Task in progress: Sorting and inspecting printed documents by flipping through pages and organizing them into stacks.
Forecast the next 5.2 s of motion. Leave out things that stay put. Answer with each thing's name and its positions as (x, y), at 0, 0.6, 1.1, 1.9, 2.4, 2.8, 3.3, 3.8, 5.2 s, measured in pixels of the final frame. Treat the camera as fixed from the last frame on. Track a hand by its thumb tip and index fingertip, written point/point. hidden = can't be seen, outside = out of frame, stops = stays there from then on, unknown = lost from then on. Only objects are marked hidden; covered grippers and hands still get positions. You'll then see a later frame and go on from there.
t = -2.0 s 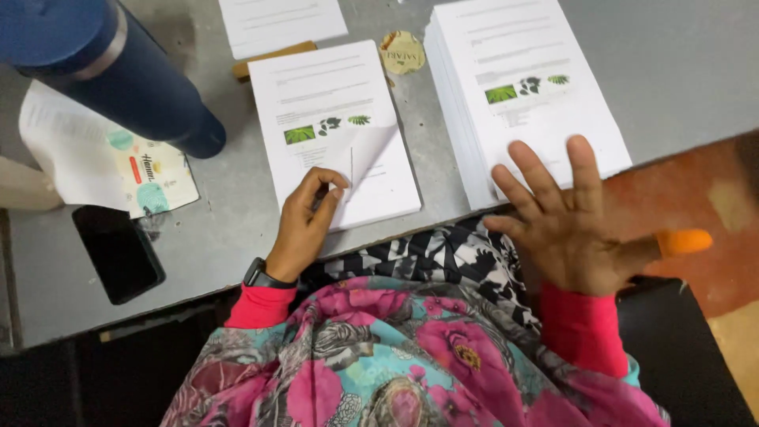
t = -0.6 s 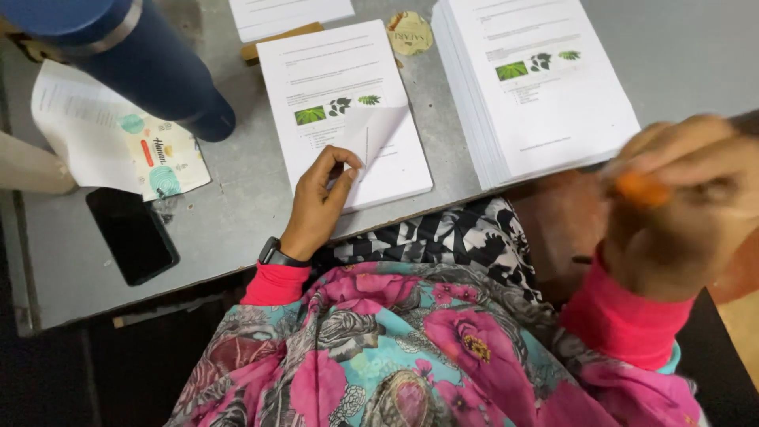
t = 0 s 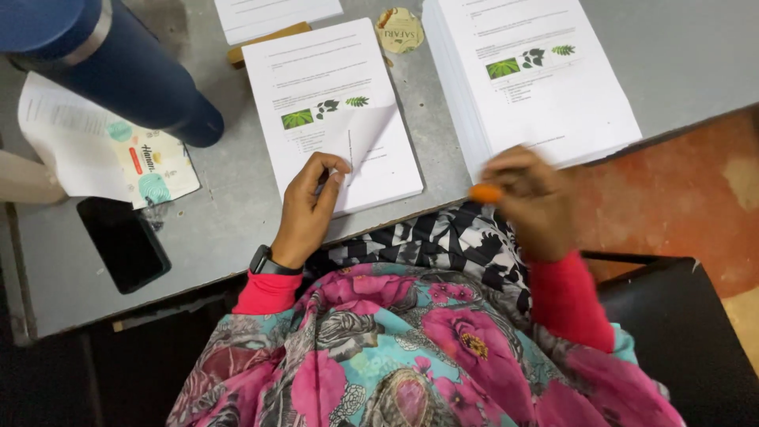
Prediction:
short stack of printed sheets with leaf pictures: (332, 116) (327, 119) (327, 116) (319, 131) (309, 122) stops
left hand: (336, 173)/(346, 169) (362, 193)/(378, 181) (369, 202)/(356, 191) (332, 192)/(348, 148) (337, 177)/(341, 147) (344, 180)/(344, 149) stops
right hand: (481, 185)/(498, 165) (417, 174)/(399, 154) (418, 173)/(400, 160) (382, 221)/(383, 186) (384, 340)/(354, 336) (362, 341)/(344, 341) (342, 324)/(339, 350) (391, 199)/(355, 213) (407, 269)/(374, 202)

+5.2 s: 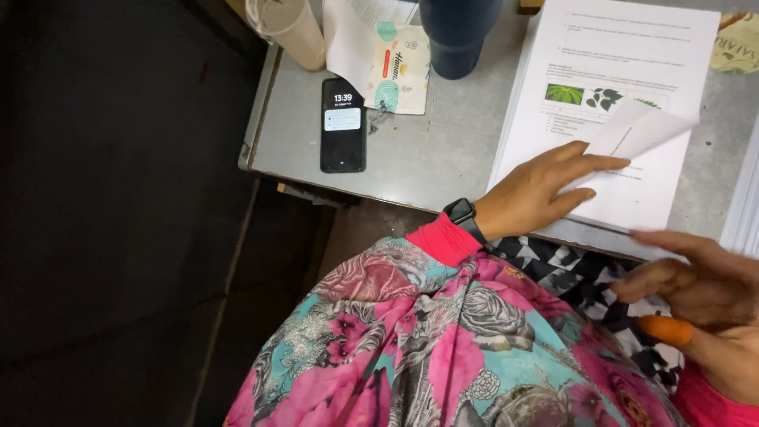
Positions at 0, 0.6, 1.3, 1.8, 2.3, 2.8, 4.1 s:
short stack of printed sheets with leaf pictures: (606, 109) (611, 115) (613, 113) (623, 111) (638, 112) (636, 112) (643, 109)
left hand: (592, 190)/(624, 159) (595, 192)/(629, 158) (597, 193)/(632, 158) (598, 195)/(637, 167) (613, 196)/(659, 168) (601, 196)/(637, 171) (615, 194)/(649, 170)
right hand: (643, 319)/(639, 230) (667, 368)/(662, 362) (655, 364)/(666, 373) (655, 372)/(665, 366) (655, 364)/(655, 357) (656, 373)/(660, 367) outside

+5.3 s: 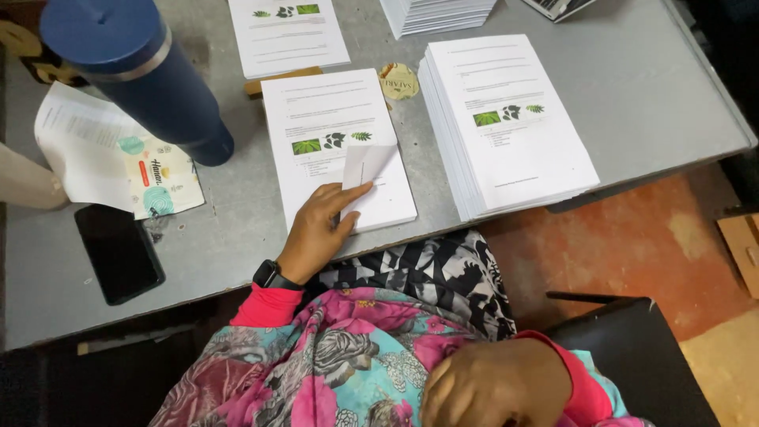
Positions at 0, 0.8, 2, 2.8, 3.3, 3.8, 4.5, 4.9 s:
left hand: (356, 214)/(367, 183) (356, 214)/(368, 183) (359, 216)/(367, 185) (358, 217)/(368, 187) (358, 215)/(370, 187) (355, 212)/(368, 188) (349, 212)/(358, 191) (275, 152)/(261, 119)
right hand: outside/(487, 424) (517, 426)/(482, 413) (541, 334)/(534, 308) outside (554, 309)/(510, 255) (501, 284)/(455, 237) (417, 198)/(416, 167) (390, 144)/(396, 113)

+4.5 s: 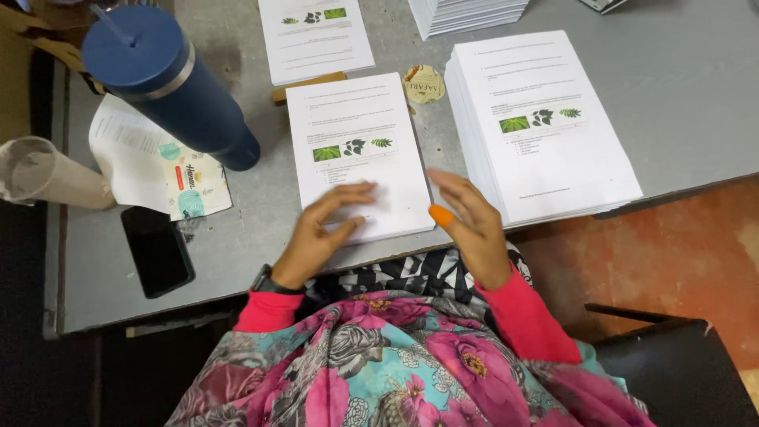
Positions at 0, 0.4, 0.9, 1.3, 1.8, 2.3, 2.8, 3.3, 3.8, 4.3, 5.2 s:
left hand: (363, 221)/(372, 201) (297, 159)/(284, 127) (300, 158)/(283, 121) (298, 160)/(284, 124) (300, 161)/(285, 126) (387, 232)/(391, 219) (379, 228)/(366, 228) (371, 226)/(374, 213) (368, 227)/(381, 206) stops
right hand: (431, 209)/(432, 177) (409, 150)/(417, 118) (409, 165)/(415, 122) (408, 170)/(415, 127) (413, 178)/(419, 130) (435, 216)/(427, 178) (421, 206)/(417, 188) stops

